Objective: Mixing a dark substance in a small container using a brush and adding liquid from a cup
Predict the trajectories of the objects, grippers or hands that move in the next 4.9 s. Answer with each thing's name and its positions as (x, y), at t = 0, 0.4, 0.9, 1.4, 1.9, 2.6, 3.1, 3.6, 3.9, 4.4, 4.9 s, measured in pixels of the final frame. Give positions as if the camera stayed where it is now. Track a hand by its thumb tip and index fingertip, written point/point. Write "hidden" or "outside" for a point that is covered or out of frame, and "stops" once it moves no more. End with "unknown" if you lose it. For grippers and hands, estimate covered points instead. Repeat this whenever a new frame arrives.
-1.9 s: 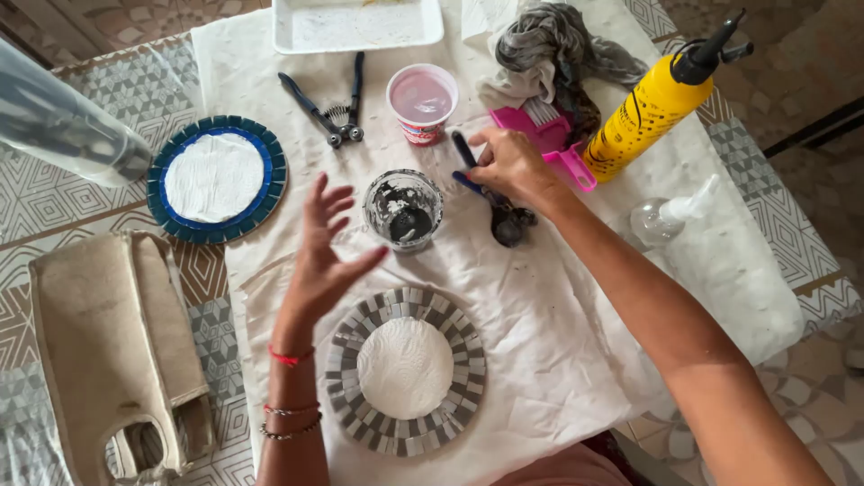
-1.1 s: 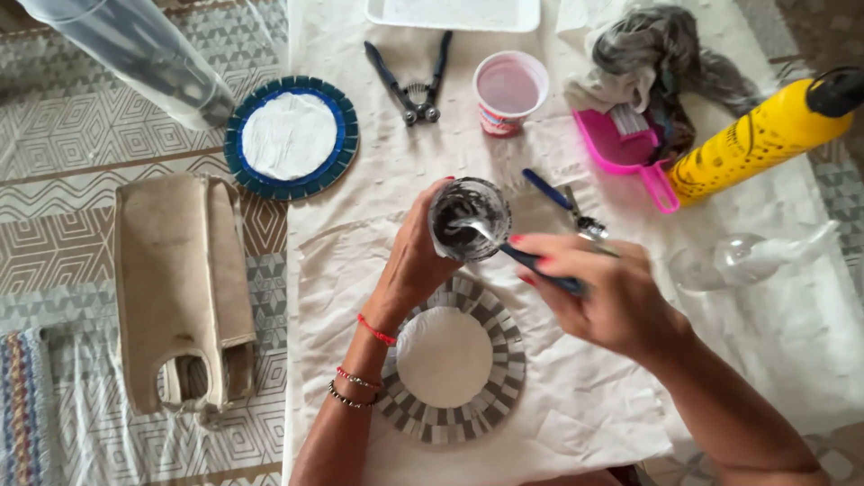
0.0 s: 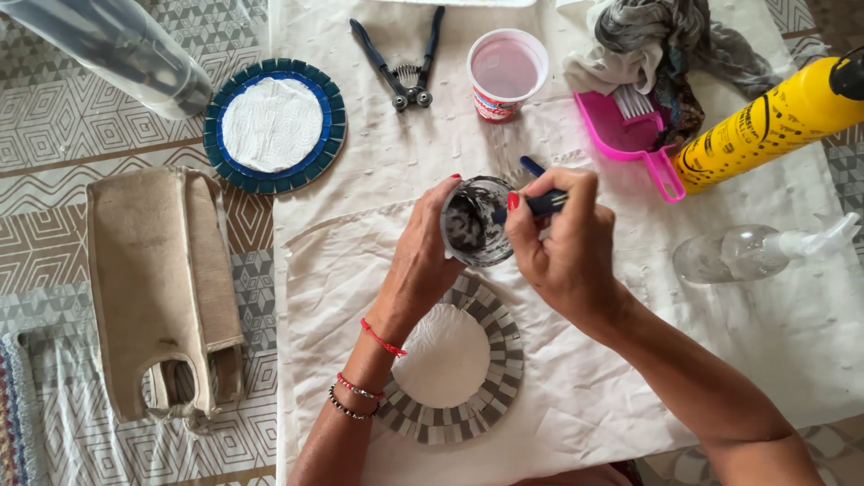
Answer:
clear cup of dark paste: (477, 221) (472, 225) (480, 228) (480, 234) (489, 234) (489, 244) (480, 241) stops
black-handled spoon: (513, 211) (500, 220) (514, 236) (512, 230) (530, 228) (510, 238) (540, 243) (525, 246) (528, 236) (512, 241) (497, 246)
left hand: (475, 247)/(459, 177) (477, 243)/(454, 185) (478, 243)/(465, 190) (476, 241)/(470, 194) (462, 241)/(474, 195) (459, 256)/(482, 198) (485, 257)/(475, 197) (494, 266)/(477, 205) (485, 267)/(474, 200) (488, 259)/(483, 210) (493, 266)/(479, 203)
right hand: (518, 199)/(536, 196) (507, 238)/(515, 228) (528, 254)/(538, 250) (506, 233)/(506, 220) (524, 220)/(527, 209) (513, 256)/(492, 231) (557, 259)/(562, 257) (520, 256)/(504, 242) (528, 251)/(535, 242) (503, 259)/(487, 242) (501, 269)/(505, 255)

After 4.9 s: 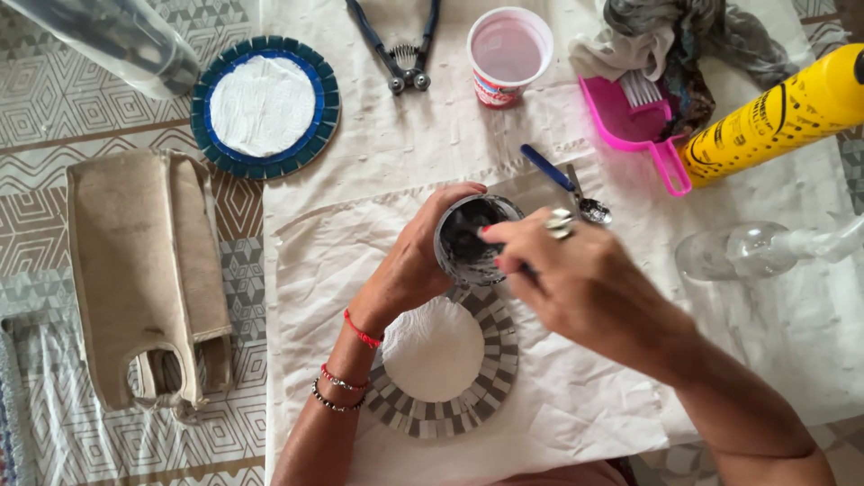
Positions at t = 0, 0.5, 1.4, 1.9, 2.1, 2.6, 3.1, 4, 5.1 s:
clear cup of dark paste: (477, 239) (485, 231) (448, 186) (448, 179) (451, 184) (436, 176) (434, 176) (469, 204) (470, 203)
black-handled spoon: (497, 243) (528, 238) (475, 147) (441, 132) (443, 141) (419, 123) (418, 122) (478, 164) (490, 217)
pink plastic cup of water: (508, 57) (508, 57) (508, 57) (512, 57) (514, 60) (523, 57) (502, 92) (516, 82) (504, 91)
left hand: (492, 262)/(480, 197) (465, 242)/(473, 191) (479, 228)/(396, 154) (471, 224)/(401, 152) (469, 228)/(418, 167) (463, 215)/(396, 154) (465, 215)/(395, 155) (466, 229)/(445, 171) (488, 249)/(439, 176)
right hand: (500, 267)/(505, 253) (518, 248)/(524, 232) (598, 92)/(633, 14) (483, 97)/(559, 27) (480, 96)/(529, 41) (501, 123)/(546, 12) (490, 159)/(526, 34) (498, 124)/(538, 58) (497, 242)/(511, 217)

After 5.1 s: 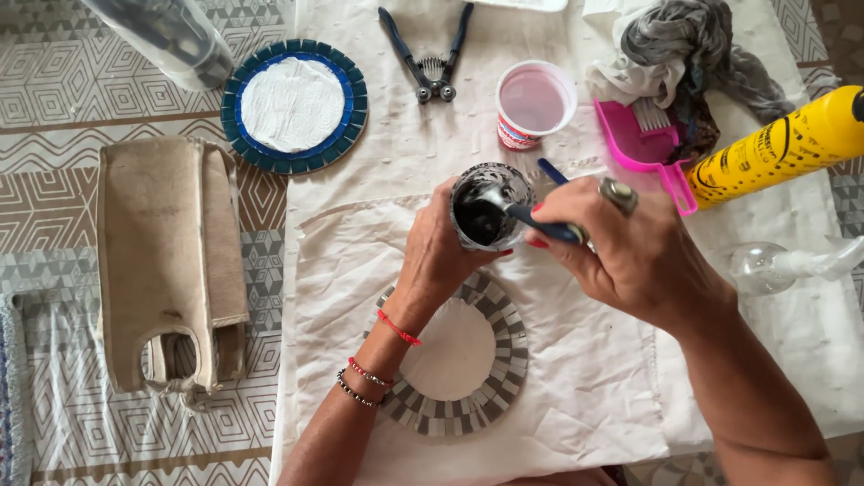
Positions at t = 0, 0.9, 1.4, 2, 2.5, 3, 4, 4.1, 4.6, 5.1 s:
clear cup of dark paste: (490, 208) (503, 222) (515, 239) (514, 234) (514, 235) (504, 239) (512, 252) (513, 249) (502, 216) (479, 193)
black-handled spoon: (527, 216) (538, 240) (539, 241) (560, 244) (549, 234) (532, 248) (525, 265) (542, 259) (543, 206) (515, 158)
left hand: (504, 254)/(463, 181) (497, 251)/(482, 184) (498, 256)/(503, 198) (499, 253)/(496, 198) (498, 252)/(495, 200) (494, 244)/(499, 199) (480, 246)/(513, 211) (495, 252)/(511, 205) (499, 252)/(482, 186) (505, 235)/(449, 180)
right hand: (531, 239)/(547, 216) (548, 248)/(552, 242) (533, 241)/(538, 240) (571, 256)/(577, 250) (548, 229)/(555, 237) (560, 284)/(542, 261) (525, 277)/(529, 261) (534, 268)/(538, 259) (630, 146)/(657, 127) (505, 130)/(596, 63)

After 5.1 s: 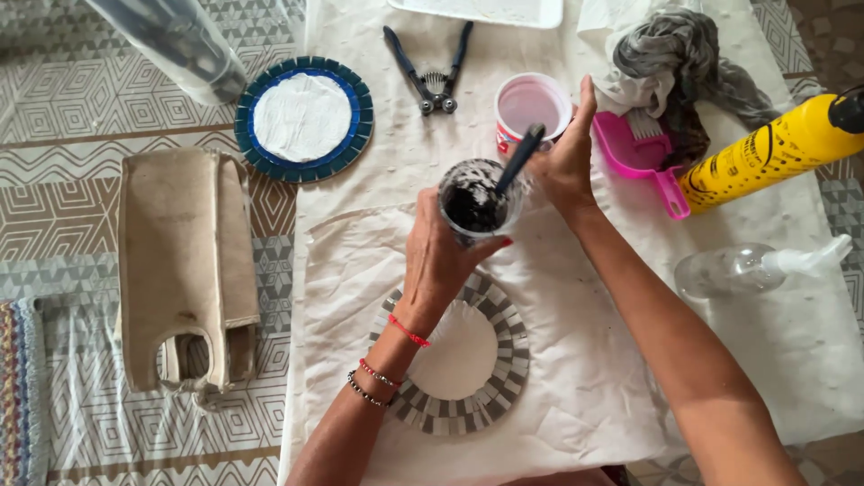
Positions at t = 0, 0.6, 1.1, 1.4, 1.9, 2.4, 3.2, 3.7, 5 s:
clear cup of dark paste: (479, 201) (461, 192) (465, 193) (459, 191) (493, 229) (487, 210) (515, 236) stops
black-handled spoon: (513, 167) (482, 156) (482, 166) (488, 156) (534, 226) (524, 191) (551, 255) (538, 260) (543, 249)
pink plastic cup of water: (531, 113) (569, 132) (552, 143) (587, 125) (551, 123) stops
left hand: (505, 241)/(451, 189) (486, 227)/(424, 174) (489, 231)/(428, 173) (491, 229)/(431, 181) (502, 249)/(480, 186) (523, 251)/(460, 176) (511, 280)/(511, 198) (514, 279)/(513, 191) (511, 286)/(513, 200)
right hand: (503, 142)/(588, 79) (552, 182)/(613, 90) (538, 194)/(601, 96) (557, 169)/(631, 95) (513, 153)/(584, 100) (515, 189)/(517, 177) (553, 275)/(556, 255) (531, 271)/(531, 255) (547, 267)/(540, 243)

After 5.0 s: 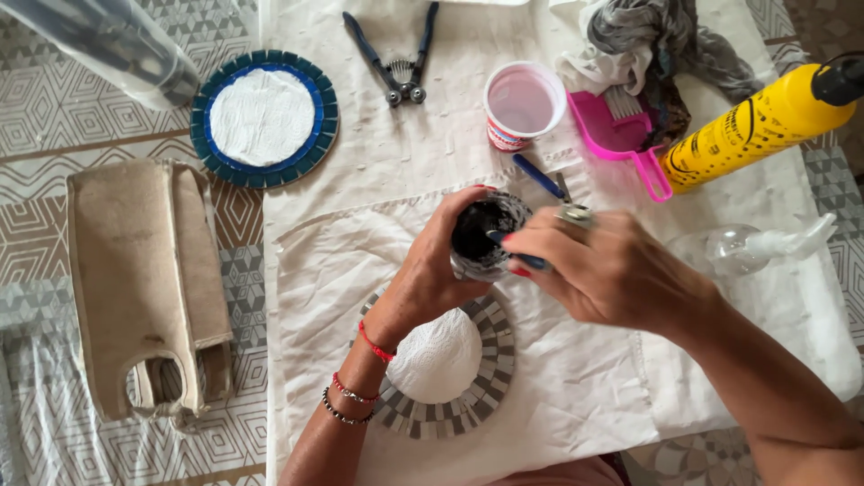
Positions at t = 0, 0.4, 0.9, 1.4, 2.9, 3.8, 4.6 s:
clear cup of dark paste: (489, 235) (497, 238) (495, 237) (499, 240) (432, 197) (429, 198) (454, 209)
black-handled spoon: (514, 248) (535, 265) (518, 264) (517, 263) (443, 150) (436, 145) (467, 159)
pink plastic cup of water: (522, 105) (522, 105) (522, 105) (522, 105) (520, 99) (503, 163) (524, 93)
left hand: (488, 282)/(484, 193) (498, 279)/(492, 198) (489, 281)/(493, 191) (491, 284)/(500, 196) (481, 228)/(391, 165) (472, 225)/(393, 171) (487, 241)/(423, 181)
right hand: (520, 267)/(511, 241) (558, 293)/(541, 273) (520, 279)/(511, 261) (507, 270)/(512, 254) (494, 127)/(575, 53) (489, 220)/(541, 105) (497, 127)/(562, 56)

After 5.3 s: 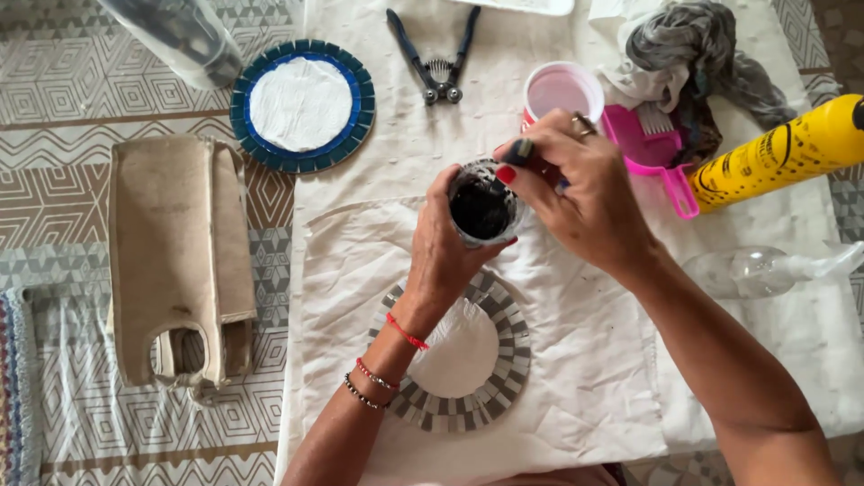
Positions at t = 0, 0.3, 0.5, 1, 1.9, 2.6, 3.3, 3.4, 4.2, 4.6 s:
black-handled spoon: (508, 167) (512, 171) (507, 172) (499, 159) (496, 159) (504, 158) (482, 157) (482, 157) (453, 147) (450, 146)
blue-handled spoon: (582, 186) (582, 186) (581, 186) (579, 187) (579, 227) (557, 221) (592, 231) (605, 219) (589, 176) (581, 178)
left hand: (514, 241)/(454, 162) (516, 269)/(429, 141) (510, 197)/(503, 143) (515, 161)/(506, 148) (517, 151)/(501, 141) (519, 154)/(506, 149) (493, 146)/(484, 128) (490, 145)/(490, 123) (424, 120)/(430, 90) (411, 115)/(421, 82)
right hand: (500, 169)/(501, 158) (510, 183)/(513, 147) (509, 182)/(502, 150) (556, 189)/(557, 166) (583, 234)/(606, 234) (556, 231)/(563, 225) (606, 245)/(627, 243) (620, 231)/(645, 228) (611, 171)/(628, 164) (600, 163)/(614, 162)

